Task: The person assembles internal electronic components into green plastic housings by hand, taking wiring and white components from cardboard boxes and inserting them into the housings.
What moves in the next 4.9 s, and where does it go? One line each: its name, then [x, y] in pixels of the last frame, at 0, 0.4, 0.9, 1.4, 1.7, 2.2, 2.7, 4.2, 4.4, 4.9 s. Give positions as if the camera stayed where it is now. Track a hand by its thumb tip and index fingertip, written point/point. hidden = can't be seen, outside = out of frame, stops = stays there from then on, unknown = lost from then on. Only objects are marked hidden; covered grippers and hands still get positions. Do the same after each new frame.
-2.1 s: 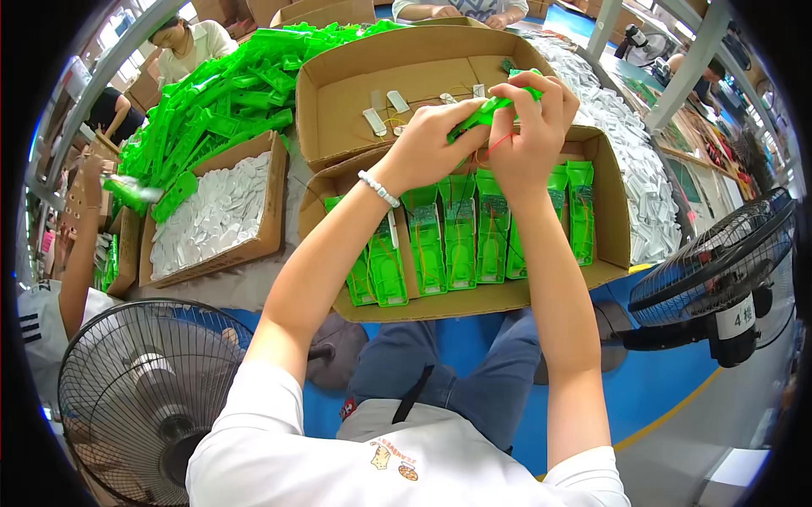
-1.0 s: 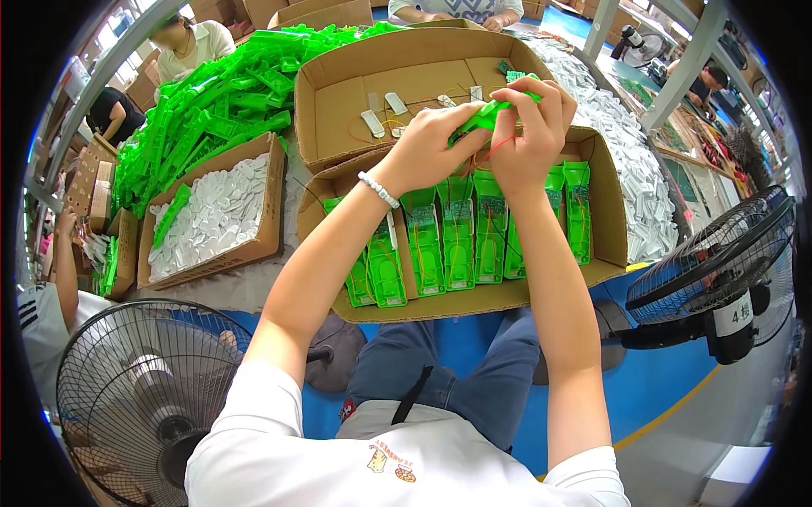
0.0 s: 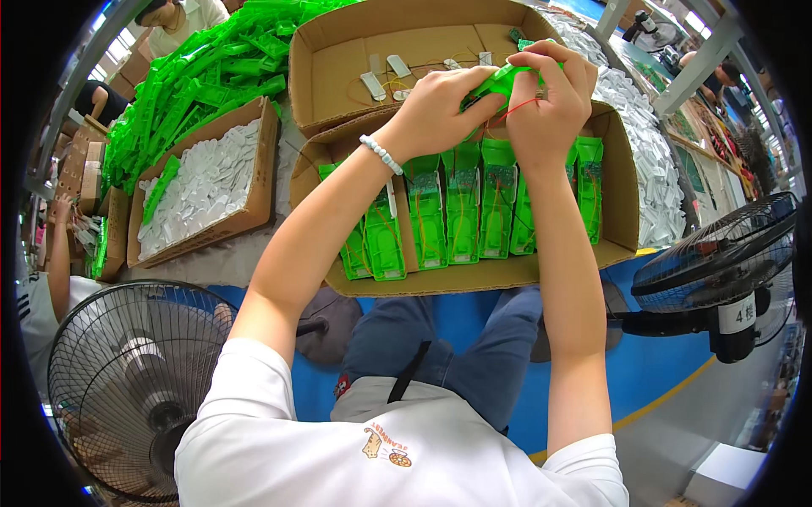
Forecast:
green plastic housing with circuit board and wires: [500, 85] [498, 85] [499, 83] [499, 83] [499, 83] [502, 76] [501, 74] [495, 69] [498, 73] [513, 85]
left hand: [496, 102]/[501, 75] [497, 102]/[499, 81] [497, 102]/[498, 77] [498, 104]/[498, 77] [496, 102]/[497, 77] [492, 93]/[494, 74] [488, 90]/[491, 72] [484, 84]/[486, 69] [488, 87]/[489, 72] [495, 104]/[498, 81]
right hand: [527, 72]/[514, 62] [524, 72]/[513, 65] [522, 72]/[510, 64] [523, 72]/[511, 64] [522, 72]/[511, 62] [546, 60]/[551, 41] [534, 54]/[545, 38] [536, 54]/[544, 36] [537, 54]/[544, 33] [552, 53]/[546, 36]

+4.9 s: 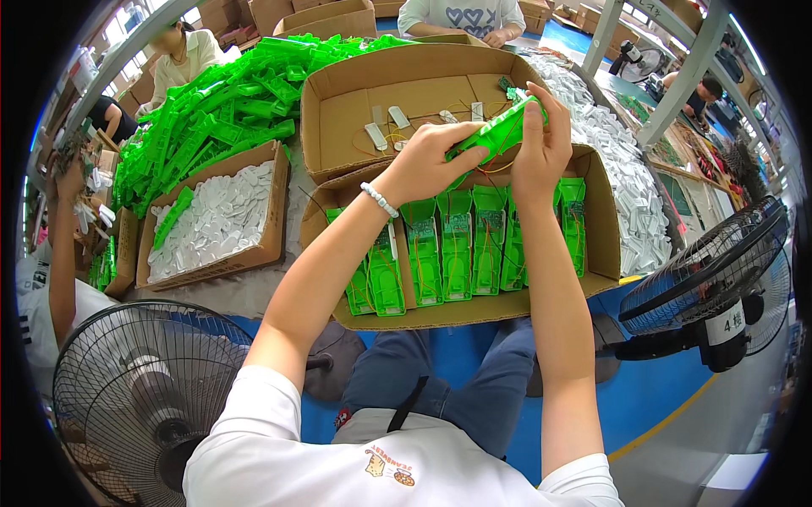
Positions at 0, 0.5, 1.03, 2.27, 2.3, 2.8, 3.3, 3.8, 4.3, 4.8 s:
green plastic housing with circuit board and wires: [499, 136] [497, 136] [485, 120] [484, 116] [483, 116] [480, 114] [469, 109] [468, 113] [469, 113] [475, 113]
left hand: [484, 154]/[487, 132] [484, 156]/[487, 132] [472, 136]/[476, 121] [477, 136]/[477, 126] [477, 136]/[476, 127] [473, 132]/[474, 126] [455, 109]/[465, 87] [450, 113]/[467, 87] [459, 118]/[467, 90] [467, 122]/[470, 95]
right hand: [533, 104]/[528, 88] [538, 107]/[533, 91] [507, 102]/[508, 82] [490, 106]/[495, 85] [490, 106]/[494, 85] [492, 106]/[495, 87] [495, 108]/[493, 83] [490, 102]/[489, 87] [487, 111]/[478, 91] [486, 109]/[478, 92]

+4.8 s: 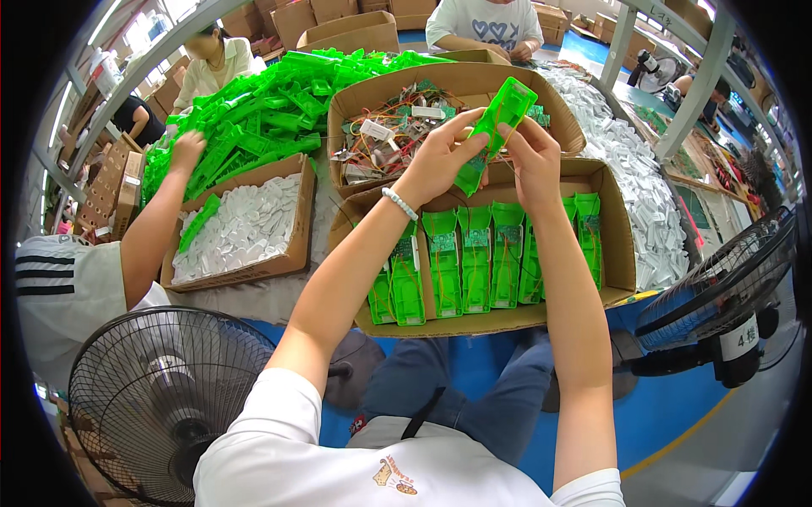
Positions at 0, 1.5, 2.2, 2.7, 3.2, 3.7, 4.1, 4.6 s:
green plastic housing with circuit board and wires: [495, 131] [504, 137] [493, 140] [492, 136] [492, 133] [495, 136] [494, 141] [472, 133]
left hand: [487, 139]/[491, 113] [491, 140]/[500, 111] [477, 143]/[492, 120] [479, 137]/[489, 116] [483, 138]/[488, 117] [486, 145]/[489, 118] [484, 146]/[489, 120] [454, 119]/[477, 111]
right hand: [505, 126]/[498, 109] [531, 132]/[521, 107] [524, 125]/[523, 129] [513, 122]/[508, 119] [503, 126]/[502, 107] [502, 123]/[508, 105] [503, 121]/[508, 109] [497, 126]/[497, 108]

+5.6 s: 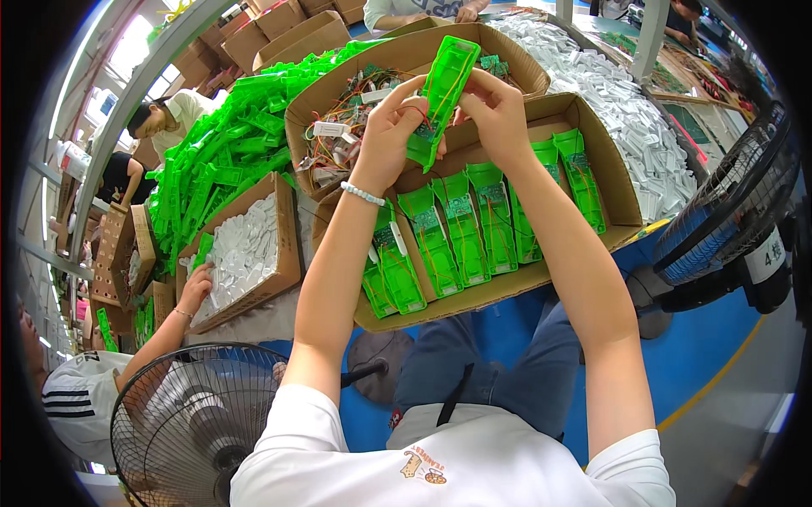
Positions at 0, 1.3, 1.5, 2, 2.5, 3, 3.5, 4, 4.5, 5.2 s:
green plastic housing with circuit board and wires: [441, 100] [425, 136] [425, 137] [421, 140] [420, 140] [431, 144] [434, 150] [433, 158] [431, 162] [469, 150]
left hand: [423, 102]/[429, 76] [397, 96]/[415, 81] [400, 95]/[417, 86] [393, 102]/[405, 85] [390, 105]/[386, 89] [402, 101]/[407, 85] [386, 83]/[415, 74] [387, 82]/[409, 72] [407, 84]/[427, 78] [403, 73]/[426, 66]
right hand: [452, 90]/[444, 76] [423, 119]/[423, 101] [422, 122]/[426, 102] [415, 125]/[417, 104] [411, 125]/[413, 108] [414, 120]/[416, 105] [412, 122]/[406, 104] [412, 130]/[405, 104] [417, 135]/[415, 120] [446, 118]/[447, 123]

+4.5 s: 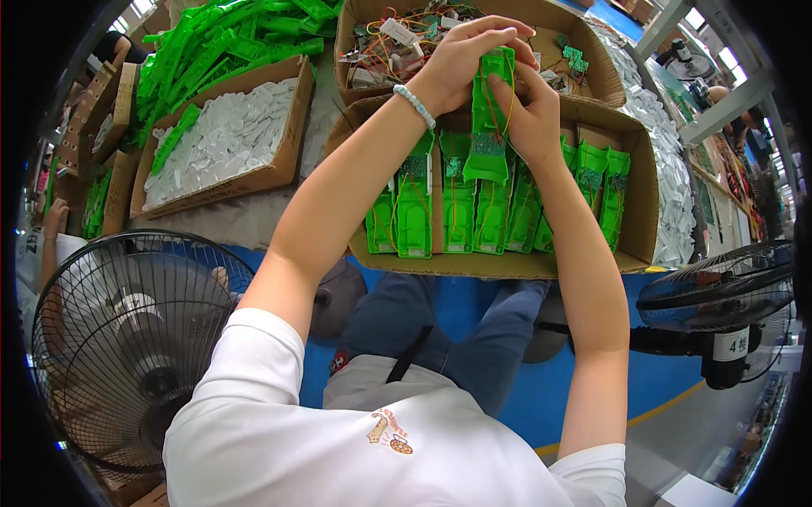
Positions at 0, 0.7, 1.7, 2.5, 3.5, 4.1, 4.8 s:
green plastic housing with circuit board and wires: [491, 114] [537, 122] [557, 388] [482, 386] [519, 366] [527, 379] [527, 381]
left hand: [512, 32]/[531, 37] [508, 19]/[529, 26] [659, 314]/[686, 261] [503, 324]/[526, 307] [535, 318]/[546, 307] [541, 320]/[553, 307] [529, 321]/[546, 308]
right hand: [489, 82]/[491, 67] [532, 82]/[525, 87] [587, 369]/[586, 343] [513, 377]/[524, 354] [540, 342]/[546, 326] [529, 341]/[535, 327] [529, 332]/[537, 322]

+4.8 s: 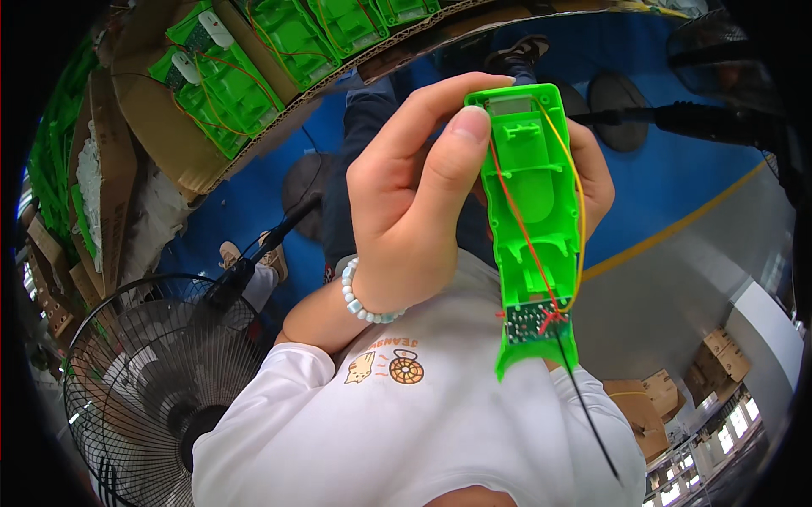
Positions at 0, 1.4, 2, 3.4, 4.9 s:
green plastic housing with circuit board and wires: [532, 228] [486, 249] [483, 290] [182, 79] [153, 97]
left hand: [469, 118]/[503, 83] [443, 244]/[474, 193] [458, 268]/[475, 233] [261, 160]/[167, 202] [243, 118]/[230, 93]
right hand: [509, 137]/[517, 116] [459, 214]/[472, 148] [436, 243]/[444, 210] [465, 172]/[441, 124] [462, 128]/[456, 107]

